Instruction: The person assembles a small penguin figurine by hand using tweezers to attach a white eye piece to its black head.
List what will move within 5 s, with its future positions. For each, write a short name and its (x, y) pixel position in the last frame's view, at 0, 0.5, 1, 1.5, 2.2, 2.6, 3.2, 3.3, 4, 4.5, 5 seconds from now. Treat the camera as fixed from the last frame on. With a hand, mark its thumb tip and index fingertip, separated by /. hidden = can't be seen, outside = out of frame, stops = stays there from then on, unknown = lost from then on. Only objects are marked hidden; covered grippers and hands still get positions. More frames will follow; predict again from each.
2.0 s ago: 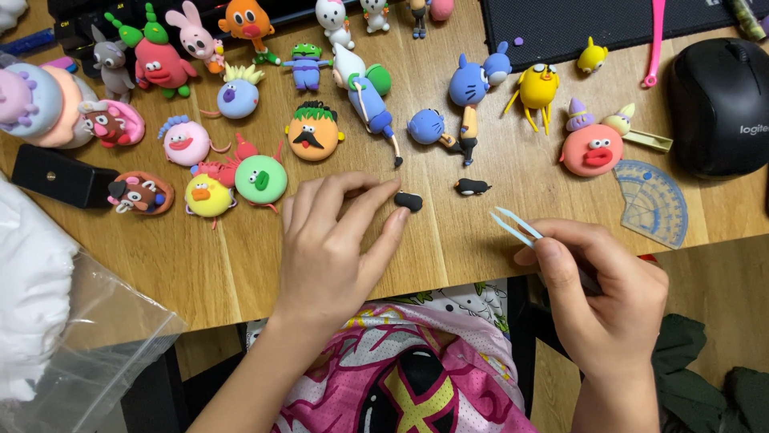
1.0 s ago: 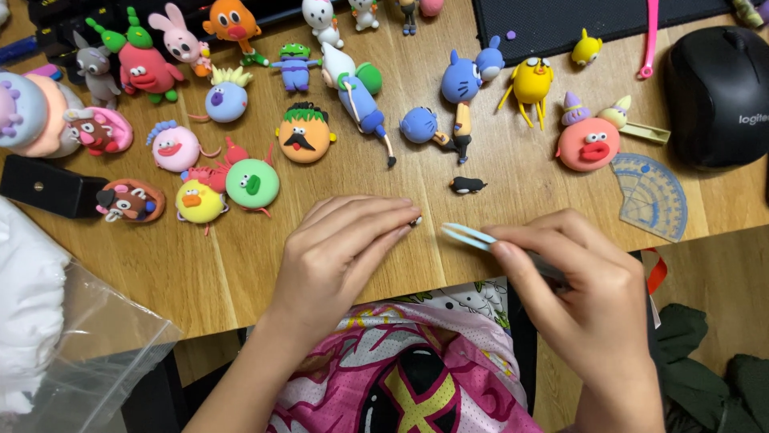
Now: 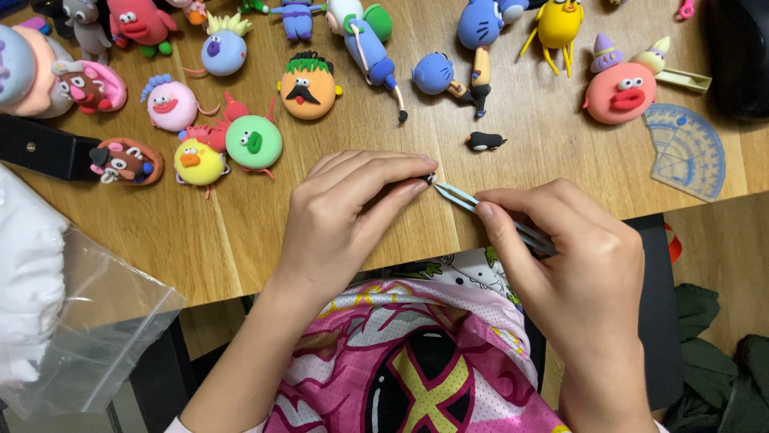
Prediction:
light blue tweezers: (473, 204) (473, 205) (471, 204) (470, 204) (483, 207) (484, 200) (486, 201) (485, 200) (484, 200) (483, 198) (507, 211)
left hand: (424, 188)/(430, 171) (426, 188)/(430, 169) (426, 188)/(430, 169) (426, 187)/(431, 171) (423, 186)/(429, 169) (424, 188)/(435, 169) (432, 185)/(446, 165) (433, 185)/(446, 165) (435, 185)/(446, 166) (438, 186)/(446, 168) (429, 185)/(438, 167)
right hand: (485, 205)/(481, 201) (486, 202)/(480, 200) (484, 202)/(479, 199) (482, 202)/(478, 200) (496, 204)/(493, 199) (496, 198)/(494, 193) (500, 200)/(497, 192) (497, 199)/(495, 192) (497, 197)/(493, 193) (493, 197)/(492, 194) (524, 208)/(519, 203)

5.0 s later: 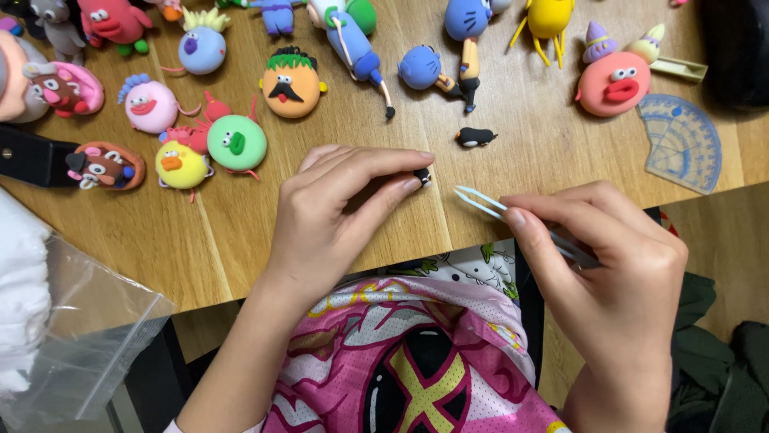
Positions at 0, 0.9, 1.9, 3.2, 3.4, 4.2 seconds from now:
small black clay penguin: (422, 177) (416, 177) (375, 229) (368, 159) stops
light blue tweezers: (497, 209) outside hidden hidden hidden hidden
small bag of orange clay: hidden hidden outside outside outside (313, 286)
left hand: (417, 185)/(425, 166) (386, 205)/(397, 180) (233, 252)/(240, 232) outside outside (265, 390)/(251, 322)
right hand: (515, 207)/(510, 202) outside (346, 249)/(368, 228) outside outside (336, 297)/(331, 286)

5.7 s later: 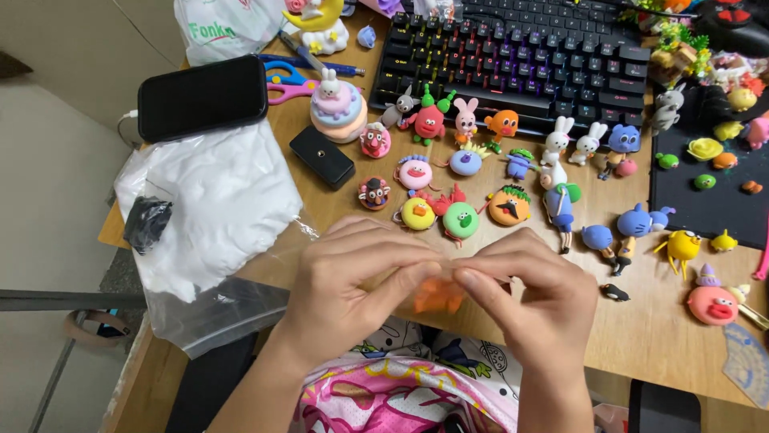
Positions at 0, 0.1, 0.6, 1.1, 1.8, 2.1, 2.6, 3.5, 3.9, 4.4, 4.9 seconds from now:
small bag of orange clay: (439, 289) (434, 300) (422, 312) (358, 272) (182, 239) (193, 182) (202, 181) stops
small bag of black clay: (148, 223) (148, 223) (148, 223) (148, 223) (148, 223) (139, 217) (157, 225) (512, 247) (528, 267) (530, 293) (548, 253)
left hand: (434, 264)/(439, 257) (425, 258)/(422, 248) (409, 257)/(404, 260) (331, 229)/(335, 230) (130, 188)/(145, 188) (151, 224)/(109, 183) (165, 225)/(115, 204) (502, 271)/(500, 271) (514, 272)/(507, 278) (538, 278)/(552, 262) (546, 231)/(568, 209)
right hand: (461, 268)/(464, 266) (475, 267)/(468, 269) (467, 277)/(464, 269) (701, 324)/(697, 312) (166, 198)/(164, 192) (183, 152)/(190, 142) (205, 155)/(202, 130) (511, 299)/(518, 293) (601, 314)/(546, 303) (622, 295)/(602, 267) (524, 295)/(624, 207)

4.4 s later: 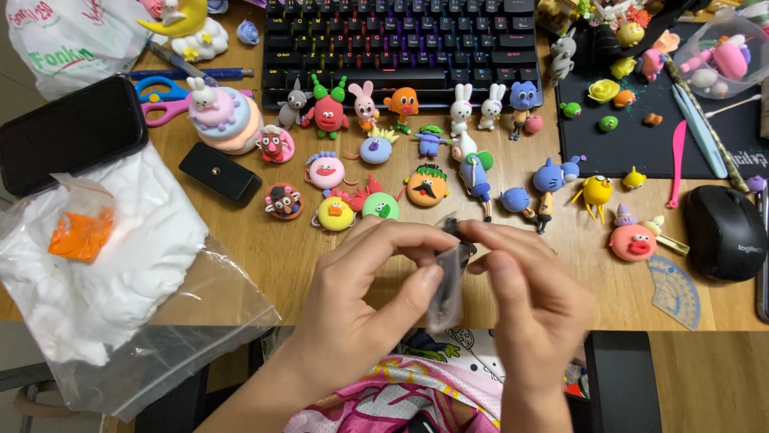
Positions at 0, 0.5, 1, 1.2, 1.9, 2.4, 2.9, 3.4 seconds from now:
light blue tweezers: (700, 132) (700, 132) (700, 132) (700, 132) (700, 122) (696, 124) (699, 116) (730, 118)
small bag of black clay: (449, 274) (457, 230) (482, 157) (476, 128) (401, 107) (403, 125) (407, 137) (429, 155)
left hand: (430, 267)/(446, 245) (444, 210)/(462, 183) (465, 144)/(461, 81) (496, 134)/(492, 85) (441, 94)/(416, 73) (448, 119)/(433, 89) (451, 139)/(435, 99) (471, 154)/(444, 109)
right hand: (537, 255)/(517, 231) (444, 278)/(511, 169) (444, 177)/(478, 121) (457, 159)/(496, 88) (709, 139)/(719, 132) (720, 140)/(713, 141) (712, 140)/(721, 140) (719, 125)/(733, 114)

